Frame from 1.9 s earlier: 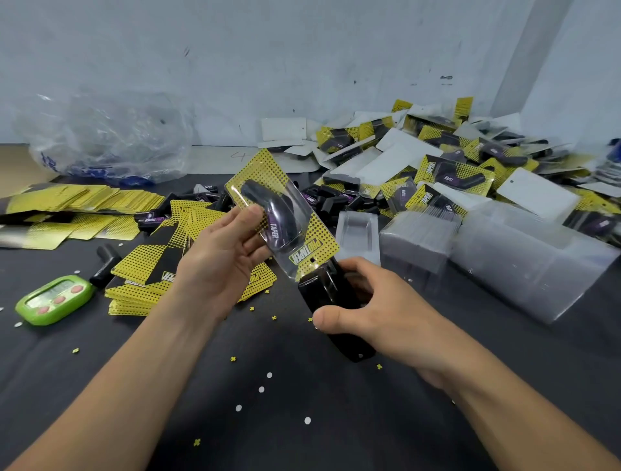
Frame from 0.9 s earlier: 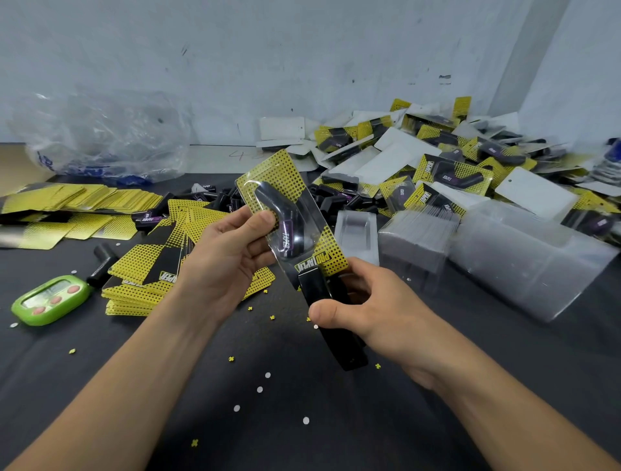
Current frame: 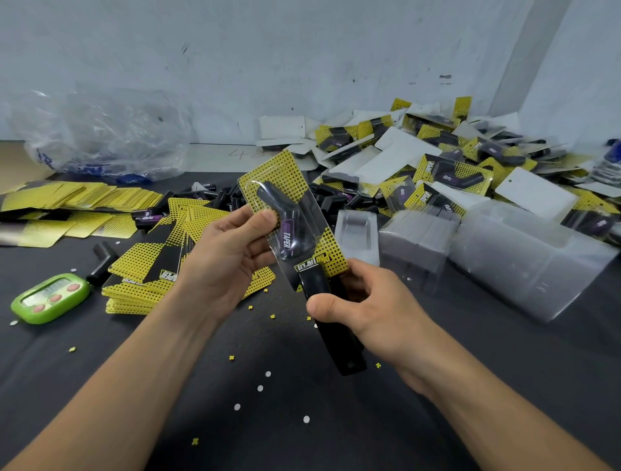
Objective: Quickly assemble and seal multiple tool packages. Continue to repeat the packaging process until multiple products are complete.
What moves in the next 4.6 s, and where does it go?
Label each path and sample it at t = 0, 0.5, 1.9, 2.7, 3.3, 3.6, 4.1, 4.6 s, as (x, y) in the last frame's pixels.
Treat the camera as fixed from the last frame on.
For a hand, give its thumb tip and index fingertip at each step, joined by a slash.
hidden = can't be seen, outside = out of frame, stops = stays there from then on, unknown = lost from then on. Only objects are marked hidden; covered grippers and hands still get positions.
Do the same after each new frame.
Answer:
black stapler: (332, 320) (333, 331) (354, 340) (353, 331) (404, 293) stops
yellow blister package with tool: (292, 219) (286, 232) (534, 203) stops
small stack of clear blister shells: (355, 235) (355, 235) (354, 233) (379, 237) (376, 230) (378, 223) (366, 231) (358, 239)
left hand: (275, 218)/(286, 210) (271, 217)/(270, 216) (275, 269)/(261, 229) (236, 254)/(230, 242) (228, 262)/(231, 214) (237, 270)/(244, 233) stops
right hand: (308, 304)/(312, 280) (307, 313)/(302, 307) (358, 260)/(334, 238) (340, 333)/(348, 318) (366, 263)/(366, 257) (368, 255)/(367, 244) (374, 238)/(367, 233) (360, 243)/(360, 243)

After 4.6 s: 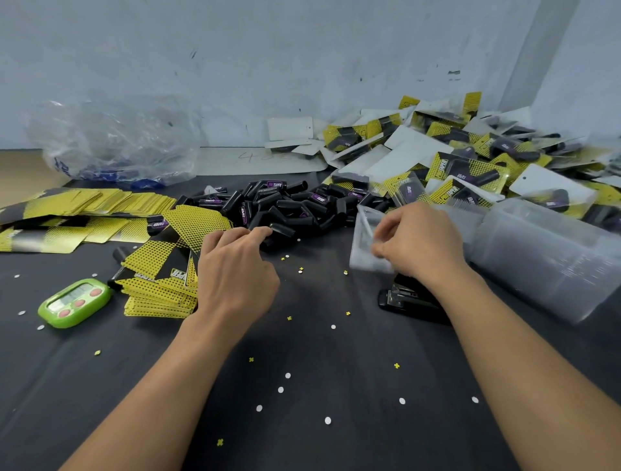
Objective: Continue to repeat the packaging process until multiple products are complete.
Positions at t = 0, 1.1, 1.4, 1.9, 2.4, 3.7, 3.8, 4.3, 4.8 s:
clear plastic blister shell: hidden hidden hidden (377, 203) (281, 268) (329, 291) (324, 290) (326, 298) (327, 302)
black angled tool with purple label: hidden hidden hidden hidden hidden (303, 240) (315, 251) (325, 253) (333, 259)
left hand: (254, 271)/(262, 237) (298, 247)/(283, 225) (303, 255)/(287, 225) (300, 255)/(286, 226) (276, 252)/(266, 239) (284, 276)/(281, 268) (283, 284)/(287, 271) (277, 294)/(295, 276) (279, 291)/(298, 273)
right hand: (375, 244)/(375, 243) (367, 254)/(370, 243) (369, 265)/(368, 250) (366, 227)/(370, 200) (316, 292)/(281, 285) (317, 255)/(302, 233) (327, 266)/(311, 245) (343, 268)/(314, 252) (335, 282)/(312, 256)

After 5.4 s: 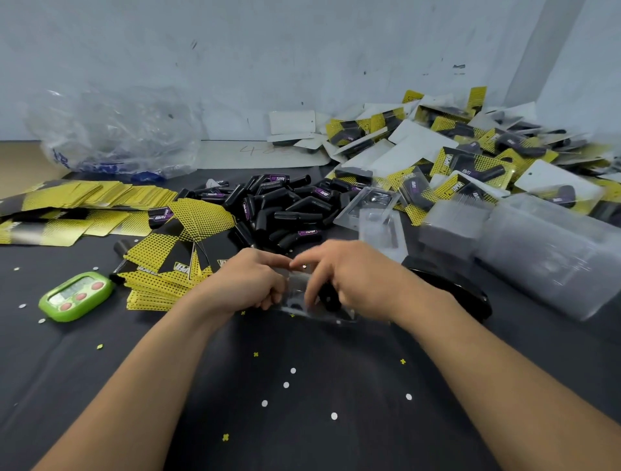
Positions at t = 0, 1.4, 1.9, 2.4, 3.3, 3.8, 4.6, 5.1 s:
clear plastic blister shell: (325, 299) hidden hidden hidden (308, 312) (315, 279) (322, 293) (325, 281)
black angled tool with purple label: (329, 296) hidden hidden hidden (309, 301) (305, 271) (315, 280) (314, 270)
yellow and black backing card: hidden (232, 272) (214, 271) (263, 197) (354, 269) (346, 320) (346, 351) (349, 330)
left hand: (277, 290)/(304, 271) (289, 289)/(290, 273) unknown
right hand: (348, 282)/(301, 301) (261, 242)/(250, 241) (206, 282)/(221, 262) (292, 201)/(280, 198) (370, 295)/(356, 312) (379, 348)/(386, 366) (339, 328)/(340, 327) (343, 303)/(350, 323)

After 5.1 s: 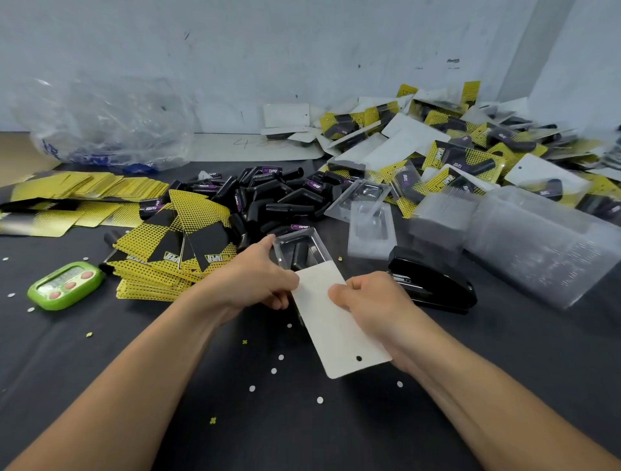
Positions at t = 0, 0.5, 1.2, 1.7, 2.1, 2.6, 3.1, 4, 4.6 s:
black stapler: (430, 280) (430, 280) (430, 280) (430, 280) (430, 280) (430, 280) (430, 280) (430, 280) (409, 312)
clear plastic blister shell: (315, 272) (311, 260) (318, 261) (312, 263) (316, 252) (319, 242) (306, 253) (300, 244) (295, 238)
black angled tool with purple label: (305, 260) hidden hidden hidden hidden hidden hidden (297, 237) (294, 232)
yellow and black backing card: (338, 319) (322, 283) (318, 262) (313, 265) (316, 254) (319, 241) (306, 253) (299, 243) (295, 237)
left hand: (293, 282)/(277, 234) (298, 270)/(293, 227) (303, 277)/(314, 232) (293, 274)/(302, 242) (309, 286)/(306, 232) (309, 267)/(300, 232) (292, 220)/(307, 241) (296, 250)/(300, 238) (292, 242)/(294, 232)
right hand: (332, 292)/(339, 311) (325, 300)/(319, 290) (328, 279)/(326, 298) (330, 287)/(321, 297) (329, 280)/(315, 289) (323, 289)/(318, 274) (332, 294)/(330, 303) (379, 237)/(383, 257) (388, 340)/(387, 277)

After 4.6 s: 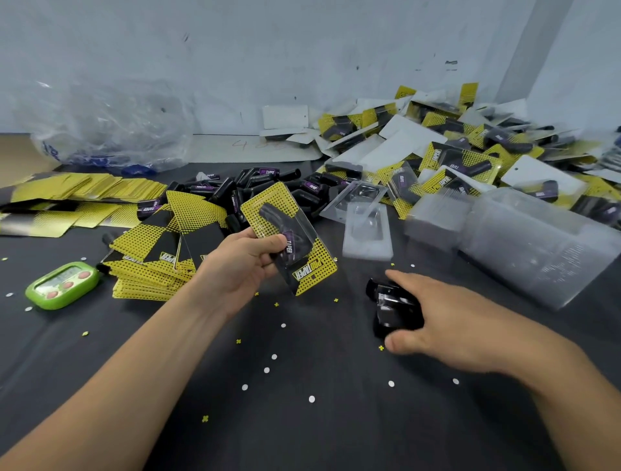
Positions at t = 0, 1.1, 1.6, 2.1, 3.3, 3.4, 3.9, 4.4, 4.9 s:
black stapler: (403, 313) (346, 306) (345, 307) (356, 315) (362, 311) stops
clear plastic blister shell: (289, 239) (305, 225) (301, 222) (282, 223) (395, 168) stops
black angled tool with purple label: (288, 233) (299, 217) (295, 215) (283, 217) (401, 164) stops
yellow and black backing card: (289, 238) (305, 224) (301, 221) (281, 223) (395, 170) stops
clear plastic blister shell: (352, 202) (352, 202) (352, 202) (352, 202) (355, 199) (357, 199) (366, 219) (363, 198) (302, 269)
left hand: (286, 243)/(289, 233) (296, 230)/(307, 216) (293, 224)/(300, 212) (285, 228)/(283, 220) (255, 232)/(265, 217) (261, 249)/(261, 220) (256, 251)/(267, 226) (277, 255)/(280, 216) (274, 251)/(273, 243)
right hand: (380, 341)/(381, 278) (314, 275)/(321, 282) (315, 283)/(316, 277) (321, 272)/(322, 302) (342, 210)/(342, 215) (347, 216)/(337, 214) (362, 242)/(349, 223) (342, 229)/(340, 205) (298, 307)/(298, 296)

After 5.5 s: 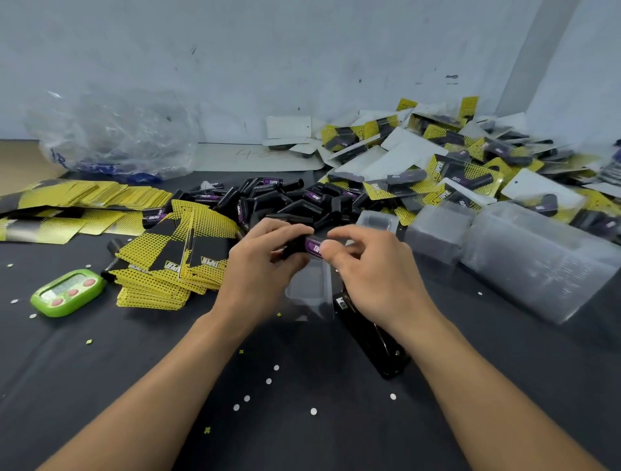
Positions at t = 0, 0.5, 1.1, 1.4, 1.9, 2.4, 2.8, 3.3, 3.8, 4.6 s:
clear plastic blister shell: (310, 286) (309, 285) (311, 292) (309, 290) (302, 281) (306, 285) (306, 285) (306, 274) (300, 275) (302, 280)
black angled tool with purple label: (310, 245) (320, 254) (307, 289) (305, 292) (301, 274) (302, 274) (300, 270) (298, 265) (296, 262) (298, 267)
yellow and black backing card: hidden hidden hidden hidden (203, 252) (200, 230) (338, 200) (299, 279) (307, 309) (313, 313)
left hand: (304, 255)/(310, 226) (289, 263)/(272, 241) (291, 277)/(297, 261) (305, 282)/(296, 256) (228, 275)/(233, 243) (205, 209)/(221, 209) (332, 258)/(341, 222) (300, 283)/(283, 257) (268, 277)/(271, 253) (277, 285)/(292, 274)
right hand: (322, 238)/(321, 234) (325, 263)/(314, 253) (317, 284)/(309, 279) (314, 279)/(304, 278) (324, 277)/(307, 273) (322, 247)/(315, 258) (325, 212)/(333, 187) (348, 328)/(312, 261) (337, 335)/(307, 295) (322, 340)/(302, 297)

